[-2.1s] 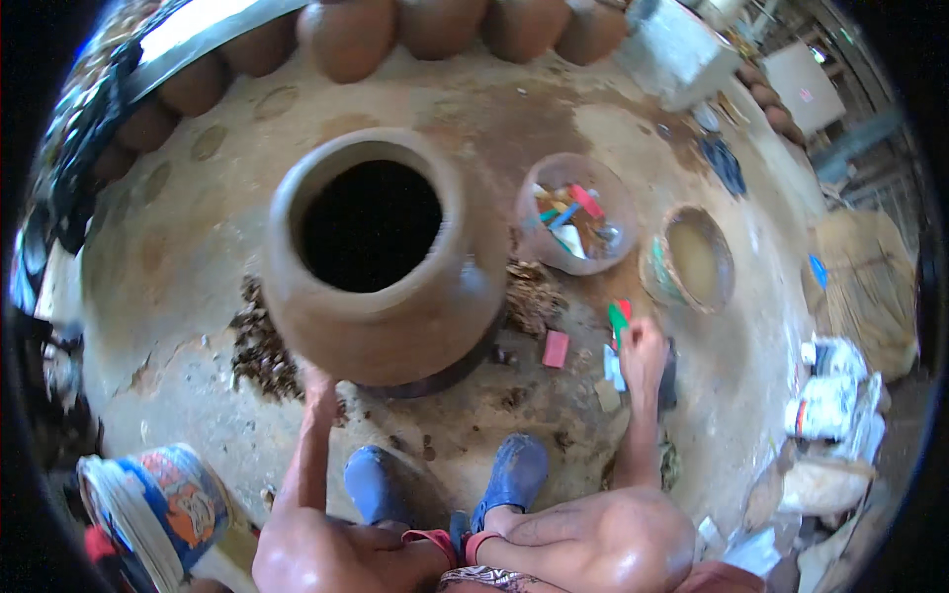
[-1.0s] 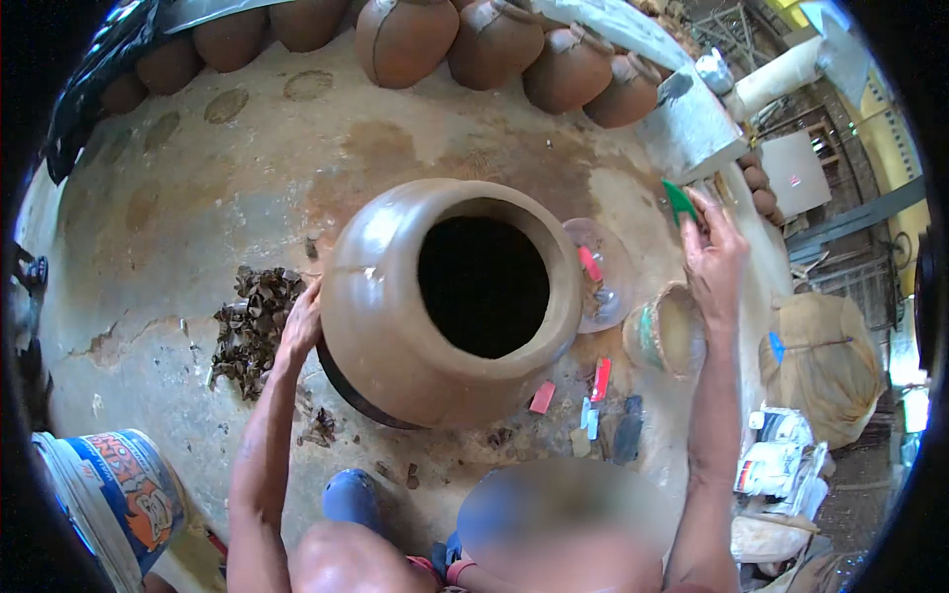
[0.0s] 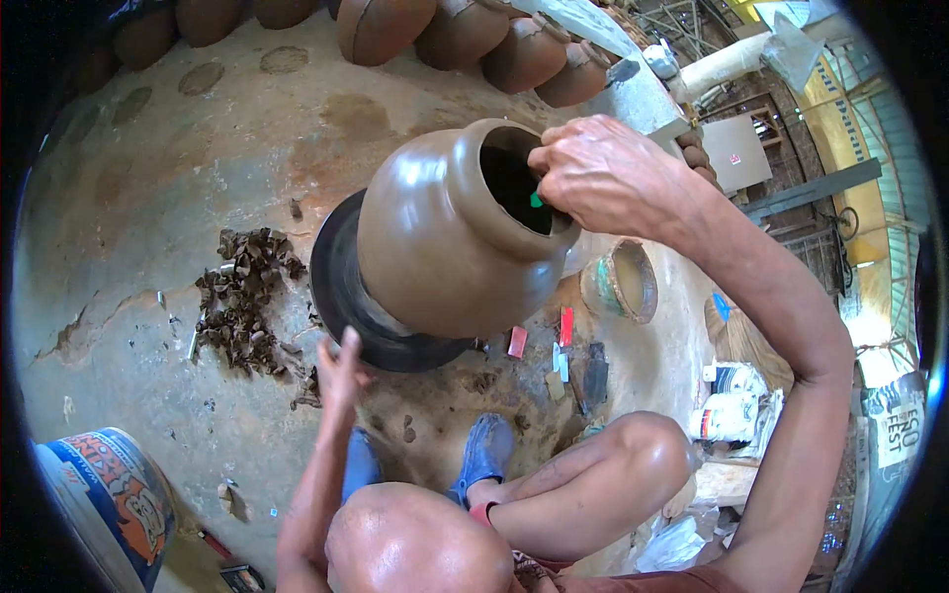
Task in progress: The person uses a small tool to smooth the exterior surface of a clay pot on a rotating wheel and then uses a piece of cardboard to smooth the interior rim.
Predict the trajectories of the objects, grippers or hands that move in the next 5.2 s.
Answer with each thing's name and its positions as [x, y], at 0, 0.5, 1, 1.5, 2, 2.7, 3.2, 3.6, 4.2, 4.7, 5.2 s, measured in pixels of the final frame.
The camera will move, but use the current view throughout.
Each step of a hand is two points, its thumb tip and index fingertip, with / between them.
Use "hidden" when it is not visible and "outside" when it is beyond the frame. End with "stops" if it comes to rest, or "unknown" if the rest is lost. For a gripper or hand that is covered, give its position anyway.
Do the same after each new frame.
green plastic smoothing rib: [538, 199] hidden hidden hidden hidden hidden [534, 232] [540, 234] [547, 239] [554, 242] [547, 228]
left hand: [352, 329]/[338, 332] [355, 323]/[340, 332] [349, 307]/[344, 316] [315, 275]/[317, 284] [323, 289]/[319, 295] [383, 349]/[371, 356] [345, 307]/[349, 319] [353, 328]/[331, 331] [315, 308]/[325, 317] [367, 342]/[362, 350] [388, 357]/[383, 365]
right hand: [571, 194]/[574, 190] [558, 207]/[563, 203] [561, 220]/[557, 212] [559, 211]/[546, 203] [552, 224]/[554, 219] [548, 214]/[549, 209] [554, 213]/[549, 210] [544, 216]/[546, 214] [521, 218]/[517, 209] [525, 216]/[516, 210] [527, 212]/[521, 212]

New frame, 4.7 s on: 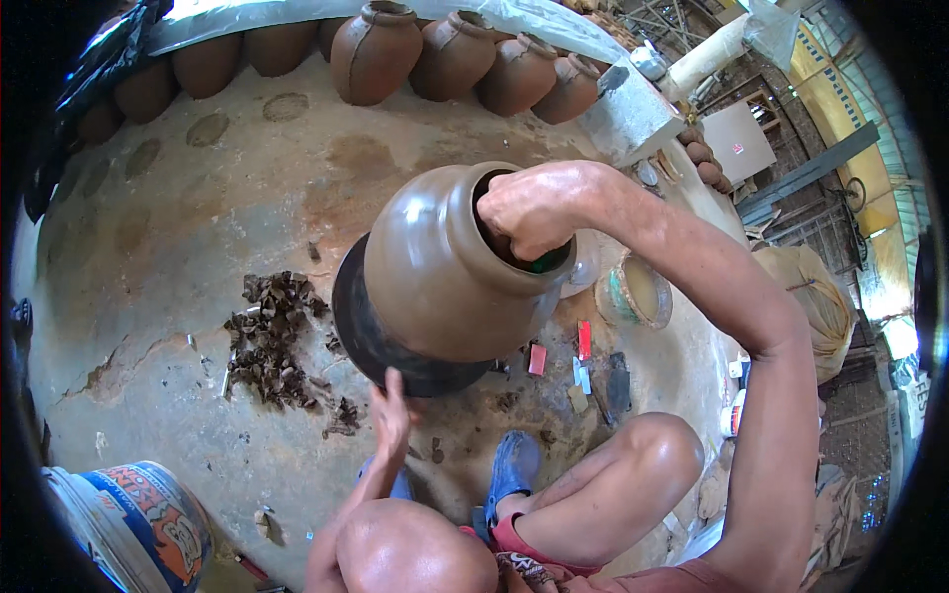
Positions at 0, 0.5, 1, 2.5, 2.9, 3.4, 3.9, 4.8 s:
large wet clay pot: [466, 262] [458, 259] [461, 262] [460, 258] [450, 257] [436, 253] [428, 257] [426, 259]
black pottery wheel: [400, 334] [388, 336] [398, 335] [401, 331] [396, 334] [380, 332] stops
green plastic smoothing rib: [543, 262] [534, 250] [543, 258] [538, 251] [536, 254] [516, 244] [511, 250] [515, 252]
left hand: [382, 371]/[379, 379] [403, 384]/[400, 392] [379, 365]/[374, 370] [352, 338]/[353, 343] [332, 329]/[328, 331] [339, 349]/[340, 349] [367, 371]/[382, 380] [327, 333]/[319, 335]
right hand: [512, 241]/[505, 236] [514, 238]/[510, 238] [518, 243]/[514, 241] [511, 242]/[504, 239] [508, 244]/[506, 244] [490, 243]/[489, 241] [503, 244]/[503, 248] [497, 250]/[501, 250]

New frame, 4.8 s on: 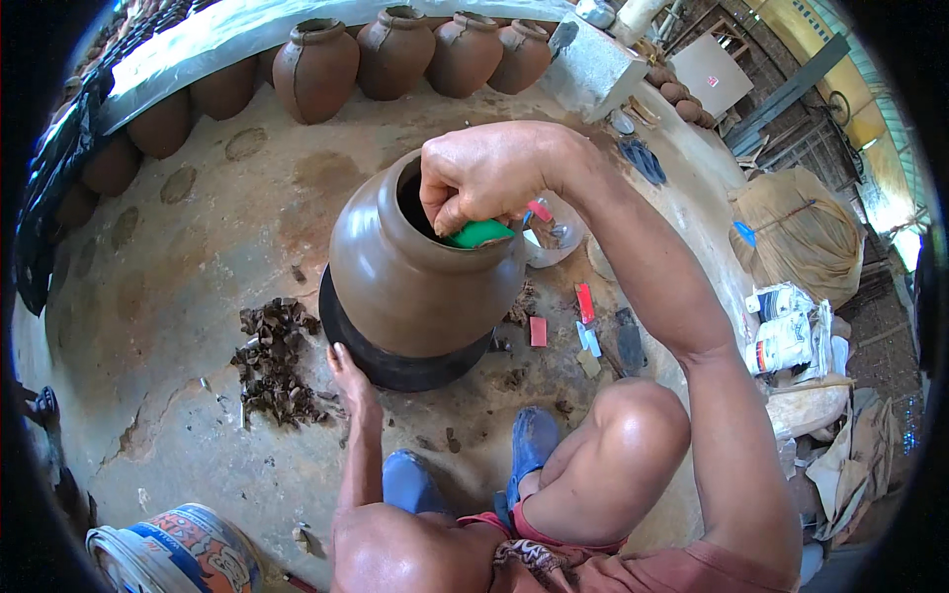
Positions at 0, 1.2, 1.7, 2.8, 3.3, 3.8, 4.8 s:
large wet clay pot: [426, 254] [382, 269] [288, 280] [335, 300] [302, 300] [310, 310] [434, 281]
black pottery wheel: [396, 337] [402, 380] [388, 334] [451, 333] [406, 335] [419, 338] [384, 387]
green plastic smoothing rib: [479, 233] [554, 336] [555, 344] stops
small tan cardboard piece: [589, 363] [589, 363] [589, 363] [605, 375] [659, 237] [647, 255] [464, 150]
left hand: [344, 344]/[340, 346] [316, 335]/[318, 329] [309, 410]/[310, 410] [330, 466]/[333, 469] [337, 402]/[340, 409] [348, 383]/[351, 390] [340, 272]/[344, 279]
right hand: [460, 235]/[468, 234] [566, 335]/[561, 327] [618, 337]/[619, 347] [602, 374]/[603, 366] [659, 243]/[655, 247] [650, 252]/[646, 257] [502, 152]/[466, 141]

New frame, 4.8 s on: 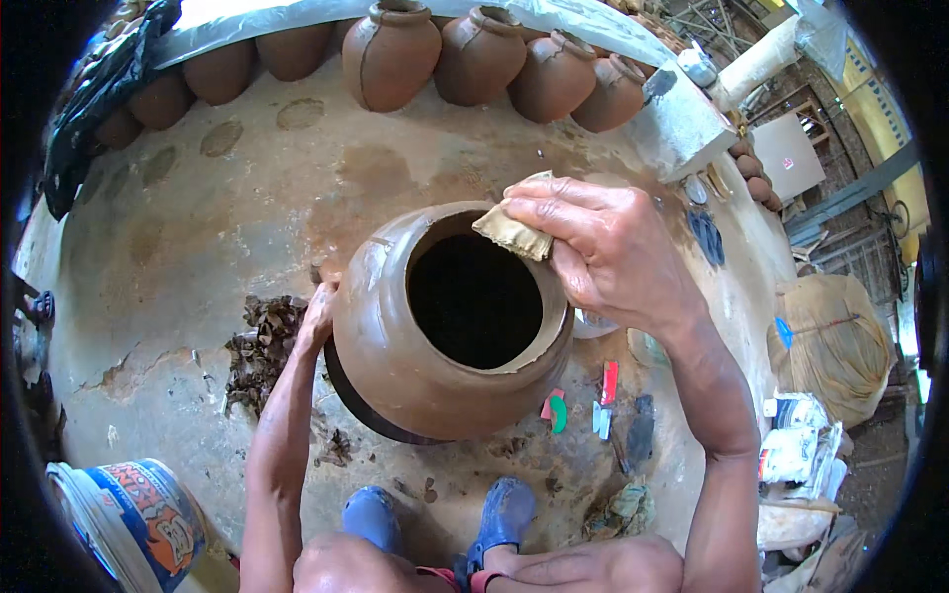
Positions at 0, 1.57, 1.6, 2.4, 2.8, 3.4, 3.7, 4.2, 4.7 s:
large wet clay pot: [452, 320] [441, 341] [450, 346] [452, 350] [437, 347] [444, 341] [453, 347] [471, 339] [440, 340]
small tan cardboard piece: [517, 222] [541, 255] [548, 262] [572, 298] [579, 314] [551, 281] [554, 287] [548, 291] [548, 297]
left hand: [355, 285]/[359, 291] [345, 397]/[336, 384] [360, 415]/[355, 405] [348, 408]/[355, 406] [409, 482]/[418, 487] [380, 442]/[391, 449] [316, 352]/[323, 351] [342, 359]/[341, 353] [335, 392]/[340, 387]
right hand: [565, 234]/[522, 208] [596, 275]/[551, 237] [597, 277]/[553, 240] [624, 324]/[586, 276] [621, 321]/[588, 282] [597, 301]/[563, 262] [599, 312]/[573, 270] [598, 314]/[574, 274] [607, 326]/[578, 280]

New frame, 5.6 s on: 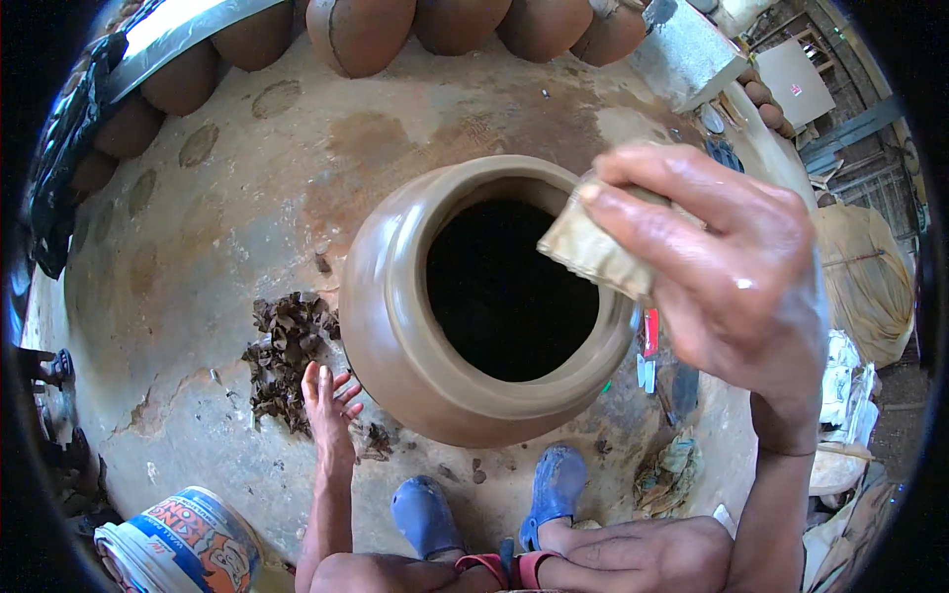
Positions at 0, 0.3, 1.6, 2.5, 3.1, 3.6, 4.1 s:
large wet clay pot: [485, 299] [483, 298] [488, 299] [475, 301] [477, 300] [478, 296] [454, 295]
small tan cardboard piece: [598, 246] [564, 225] [606, 213] [620, 297] [559, 226] [569, 244] [582, 293]
left hand: [322, 369]/[315, 363] [335, 345]/[316, 334] [415, 420]/[418, 423] [441, 448]/[447, 450] [414, 428]/[419, 427] [454, 441]/[458, 444] [448, 448]/[449, 453]
right hand: [660, 239]/[614, 194] [634, 267]/[592, 207] [669, 227]/[615, 185] [688, 322]/[648, 272] [626, 259]/[585, 206] [631, 278]/[607, 227] [641, 299]/[623, 270]

